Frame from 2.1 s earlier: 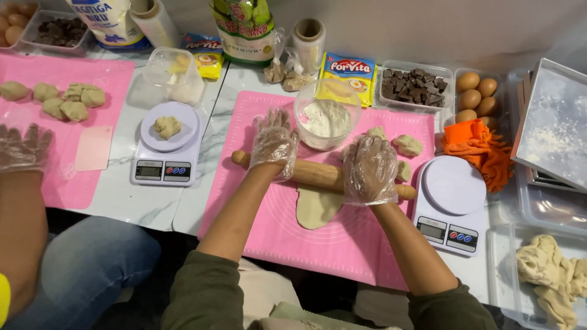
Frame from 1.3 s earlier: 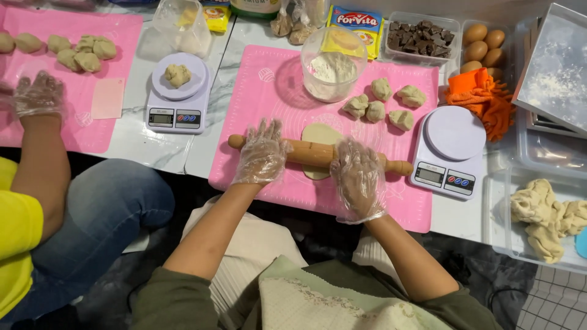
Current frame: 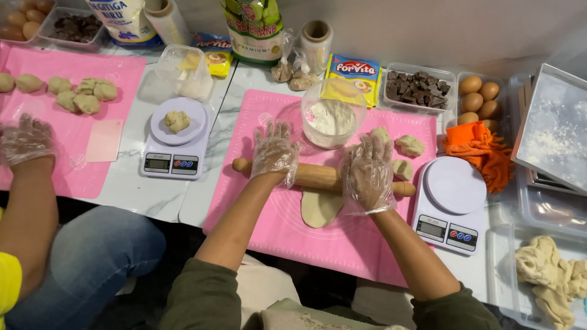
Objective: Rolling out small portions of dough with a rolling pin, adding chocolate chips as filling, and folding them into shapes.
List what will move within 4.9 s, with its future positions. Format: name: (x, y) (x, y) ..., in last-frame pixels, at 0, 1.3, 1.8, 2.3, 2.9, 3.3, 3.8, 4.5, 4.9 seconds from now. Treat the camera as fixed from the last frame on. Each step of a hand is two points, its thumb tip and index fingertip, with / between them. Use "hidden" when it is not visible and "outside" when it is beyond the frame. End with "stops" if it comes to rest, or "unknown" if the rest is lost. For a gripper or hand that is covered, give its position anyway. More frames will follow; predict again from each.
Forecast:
wooden rolling pin: (323, 177) (327, 207) (251, 135) (265, 160) stops
dark chocolate chunk: hidden hidden hidden hidden hidden hidden (379, 153) (322, 198) (325, 198)
left hand: (299, 140)/(286, 124) (310, 234)/(309, 204) (280, 175)/(259, 158) (278, 171)/(264, 158) (279, 165)/(263, 162) (276, 163)/(252, 148) (277, 166)/(254, 143) (315, 173)/(309, 167) (313, 187)/(318, 175)
right hand: (344, 155)/(356, 141) (432, 162)/(440, 151) (450, 98)/(450, 94) (437, 91)/(439, 83) (437, 86)/(443, 84) (422, 89)/(419, 85) (383, 150)/(381, 148) (329, 205)/(329, 202) (312, 225)/(322, 220)

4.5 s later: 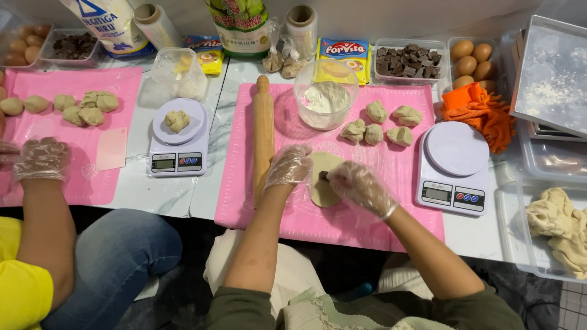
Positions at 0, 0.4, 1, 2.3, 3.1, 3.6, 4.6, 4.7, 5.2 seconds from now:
piece of pale dough: (324, 181) (330, 176) (340, 172) (358, 168) (364, 178) (353, 176) stops
dark chocolate chunk: (324, 175) (327, 175) (339, 175) hidden hidden hidden hidden hidden hidden
left hand: (316, 153)/(309, 148) (314, 165)/(318, 154) (333, 166)/(335, 161) (358, 175)/(358, 167) (361, 179)/(364, 177) (344, 190)/(340, 179) (362, 198)/(357, 172) (358, 192)/(353, 174) (353, 186)/(355, 179)
right hand: (331, 179)/(330, 177) (317, 201)/(326, 196) (355, 182)/(350, 178) (371, 184)/(364, 161) (366, 187)/(364, 177) (368, 177)/(368, 173) (361, 186)/(366, 166) (361, 186)/(364, 164) (359, 186)/(358, 174)

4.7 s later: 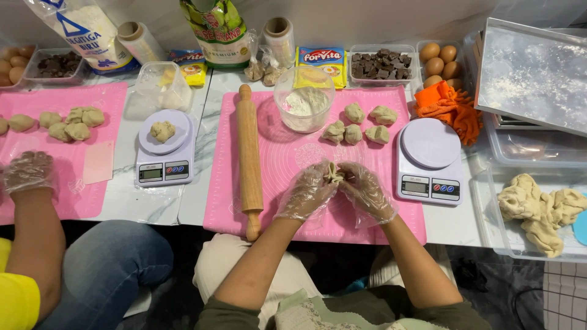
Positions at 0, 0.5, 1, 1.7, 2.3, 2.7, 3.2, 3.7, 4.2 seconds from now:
piece of pale dough: (333, 175) (335, 178) (327, 179) (323, 182) (317, 182) (323, 180) (323, 179) (331, 182) (333, 183)
floured metal baking tray: (538, 76) (538, 76) (538, 76) (538, 76) (538, 76) (538, 76) (538, 76) (538, 76) (573, 71)
left hand: (336, 187)/(331, 171) (331, 183)/(333, 176) (326, 181)/(327, 181) (319, 184)/(318, 165) (315, 184)/(317, 179) (316, 185)/(317, 177) (322, 190)/(322, 178) (327, 190)/(326, 172) (332, 190)/(329, 175)
right hand: (338, 182)/(340, 161) (335, 182)/(334, 170) (330, 182)/(329, 177) (332, 181)/(331, 175) (327, 177)/(324, 186) (330, 178)/(329, 175) (328, 188)/(325, 182) (527, 114)/(522, 119) (575, 126)/(575, 132)

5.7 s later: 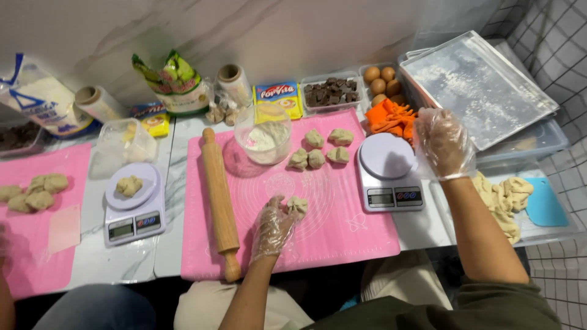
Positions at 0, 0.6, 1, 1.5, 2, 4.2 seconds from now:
floured metal baking tray: (478, 90) (431, 103) stops
left hand: (298, 216)/(286, 200) (295, 214)/(292, 206) (298, 217)/(299, 212) (287, 214)/(289, 213) (259, 201)/(264, 199) (233, 200)/(250, 193)
right hand: (412, 118)/(426, 121) (302, 198)/(293, 192) (301, 215)/(304, 211) (291, 214)/(296, 208) (286, 215)/(289, 212) (289, 233)/(280, 221)

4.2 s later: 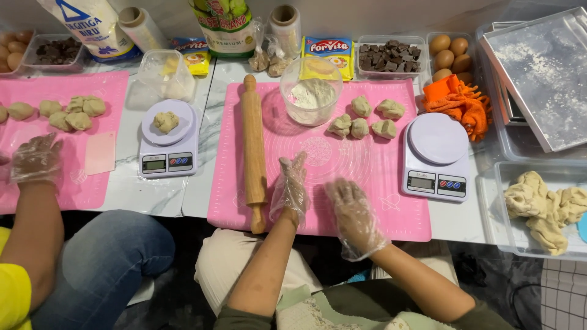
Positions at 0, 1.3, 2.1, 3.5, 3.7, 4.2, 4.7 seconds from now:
piece of pale dough: hidden (344, 167) (321, 170) (328, 158) (328, 161) (330, 170) (331, 180)
left hand: (280, 153)/(295, 149) (278, 151)/(296, 144) (320, 165)/(325, 154) (279, 158)/(284, 150) (276, 158)/(287, 150) (266, 161)/(279, 151) (294, 158)/(310, 158)
right hand: (331, 199)/(324, 184) (339, 167)/(340, 164) (329, 182)/(327, 158) (320, 158)/(323, 158) (314, 188)/(303, 164) (310, 180)/(307, 159) (348, 169)/(346, 153)

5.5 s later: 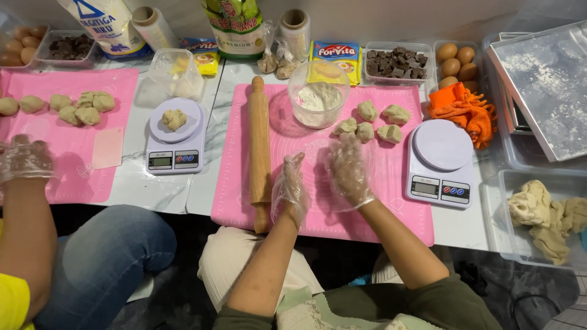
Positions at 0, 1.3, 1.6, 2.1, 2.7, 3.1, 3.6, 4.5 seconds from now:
piece of pale dough: hidden (355, 169) (338, 174) hidden hidden hidden hidden hidden
left hand: (291, 160)/(300, 149) (285, 154)/(308, 148) (289, 155)/(313, 149) (292, 155)/(315, 150) (290, 153)/(315, 145) (290, 151)/(316, 144) (283, 152)/(307, 143) (275, 156)/(298, 146)
right hand: (326, 157)/(333, 144) (342, 171)/(351, 156) (327, 178)/(326, 167) (335, 172)/(339, 169) (344, 172)/(346, 165) (342, 171)/(343, 164) (339, 174)/(340, 164) (338, 175)/(339, 165)

